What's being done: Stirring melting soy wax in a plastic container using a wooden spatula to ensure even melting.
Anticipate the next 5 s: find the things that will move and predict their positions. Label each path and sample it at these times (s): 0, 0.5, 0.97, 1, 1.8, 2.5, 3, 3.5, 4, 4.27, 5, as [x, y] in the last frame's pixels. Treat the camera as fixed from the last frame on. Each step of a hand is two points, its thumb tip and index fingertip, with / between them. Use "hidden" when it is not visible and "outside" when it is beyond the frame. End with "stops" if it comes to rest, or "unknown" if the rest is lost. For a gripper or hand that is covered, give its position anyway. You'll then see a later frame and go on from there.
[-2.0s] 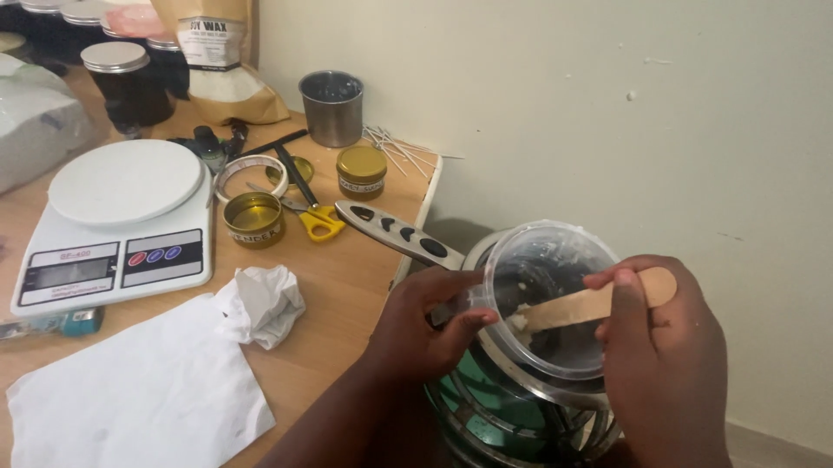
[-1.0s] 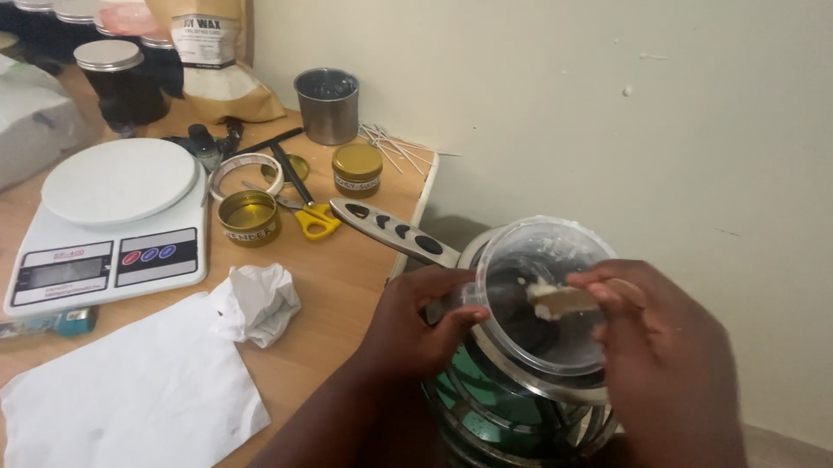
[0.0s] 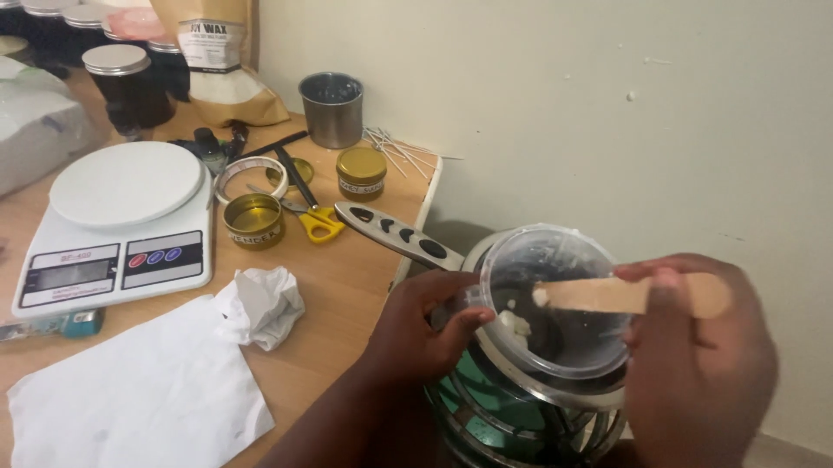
wooden spatula: [630, 295] [623, 293] [584, 294] [586, 292] [607, 290] [595, 298] [591, 301] [585, 318] [612, 300] [592, 303] [624, 298]
right hand: [673, 275]/[632, 280] [666, 264]/[628, 283] [611, 277]/[582, 286] [613, 279]/[580, 286] [636, 270]/[605, 274] [636, 273]/[599, 283] [622, 270]/[586, 288] [603, 278]/[574, 306] [652, 276]/[608, 288] [621, 274]/[593, 287] [663, 276]/[622, 287]

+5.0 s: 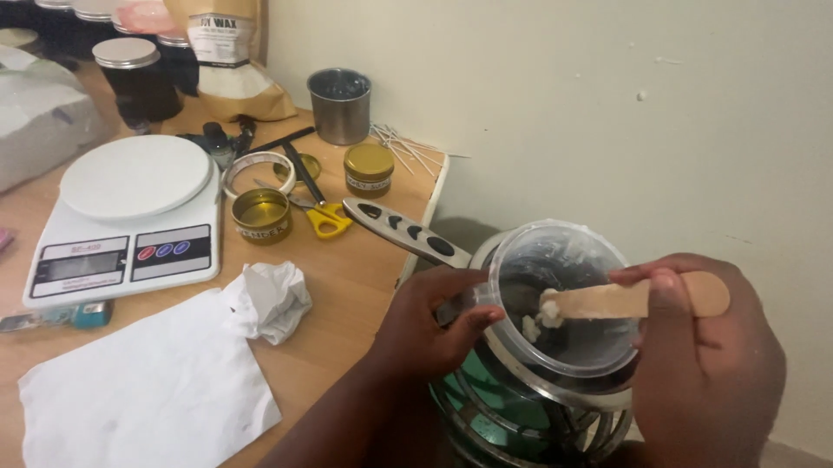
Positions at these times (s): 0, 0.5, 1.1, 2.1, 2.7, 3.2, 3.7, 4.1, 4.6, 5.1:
wooden spatula: [635, 299] [608, 301] [623, 290] hidden [690, 205] [723, 238] [692, 223] [680, 247] [566, 284] [604, 297]
right hand: [675, 277]/[633, 287] [633, 269]/[603, 286] [678, 258]/[670, 261] unknown

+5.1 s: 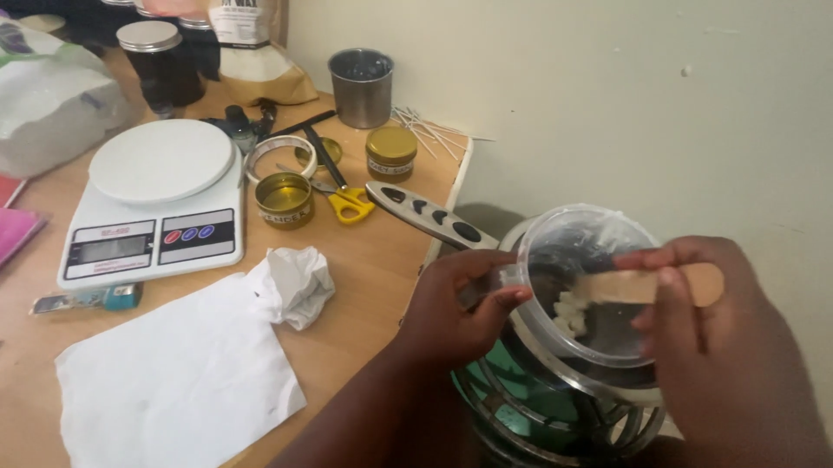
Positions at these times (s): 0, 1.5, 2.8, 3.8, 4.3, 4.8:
wooden spatula: [646, 286] [687, 266] [663, 216] [621, 303] [682, 232] [753, 188]
clear plastic measuring jug: [592, 286] [601, 290] [602, 294] [592, 292] [606, 299] [608, 294]
right hand: [675, 265]/[653, 273] [759, 232]/[697, 250] [743, 156]/[711, 174] [652, 292]/[629, 283] [752, 173]/[716, 202] [805, 121]/[800, 143]

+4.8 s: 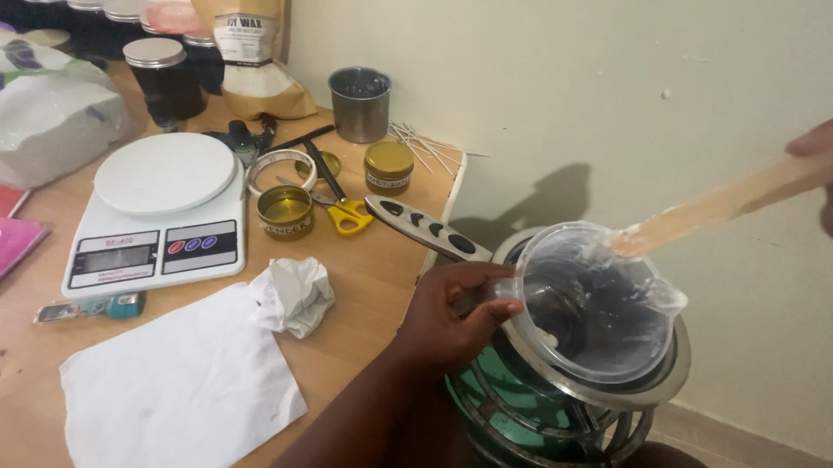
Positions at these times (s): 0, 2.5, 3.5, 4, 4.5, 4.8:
wooden spatula: [729, 203] hidden [609, 315] [645, 297] [604, 302] [618, 317]

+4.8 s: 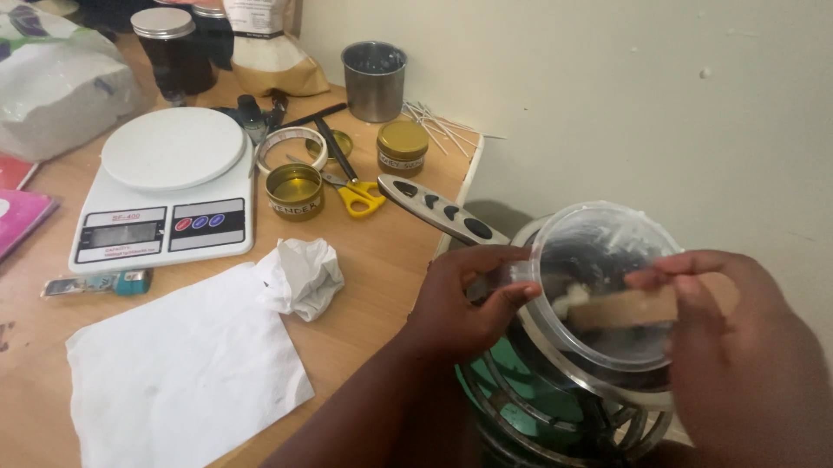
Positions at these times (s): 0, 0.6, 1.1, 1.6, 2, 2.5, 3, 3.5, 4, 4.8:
wooden spatula: [648, 306] [651, 315] [675, 281] [678, 300] [729, 301] [719, 292] [673, 258] [674, 291] [673, 289] [649, 291]
right hand: [693, 269]/[663, 274] [686, 269]/[652, 286] [748, 266]/[704, 266] [753, 272]/[714, 270] [828, 278]/[780, 268] [796, 268]/[745, 264] [744, 239]/[712, 246] [732, 257]/[678, 279] [740, 262]/[678, 272] [712, 261]/[666, 277]

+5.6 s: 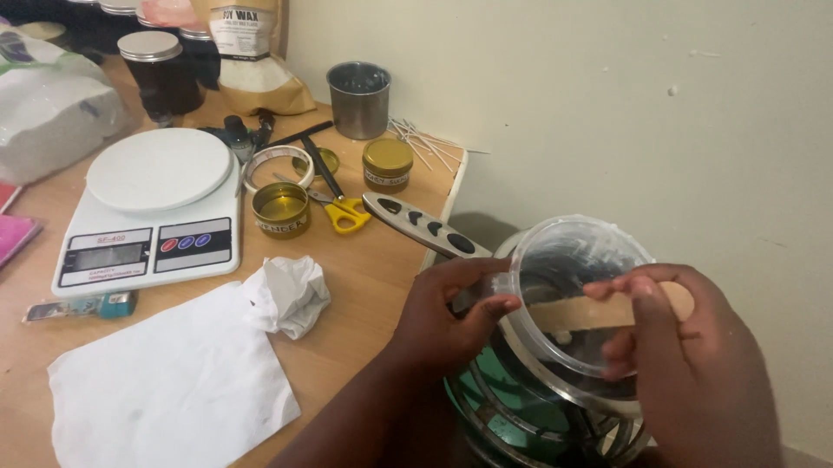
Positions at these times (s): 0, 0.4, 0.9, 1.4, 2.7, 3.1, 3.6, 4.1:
wooden spatula: [609, 309] [613, 292] [624, 296] [628, 290] [624, 289] [621, 311] [610, 296] [635, 307]
right hand: [651, 274]/[612, 298] [678, 276]/[631, 283] [682, 278]/[657, 281] [681, 273]/[644, 283] [673, 266]/[639, 271] [665, 271]/[631, 299] [659, 271]/[624, 287] [683, 278]/[647, 289]

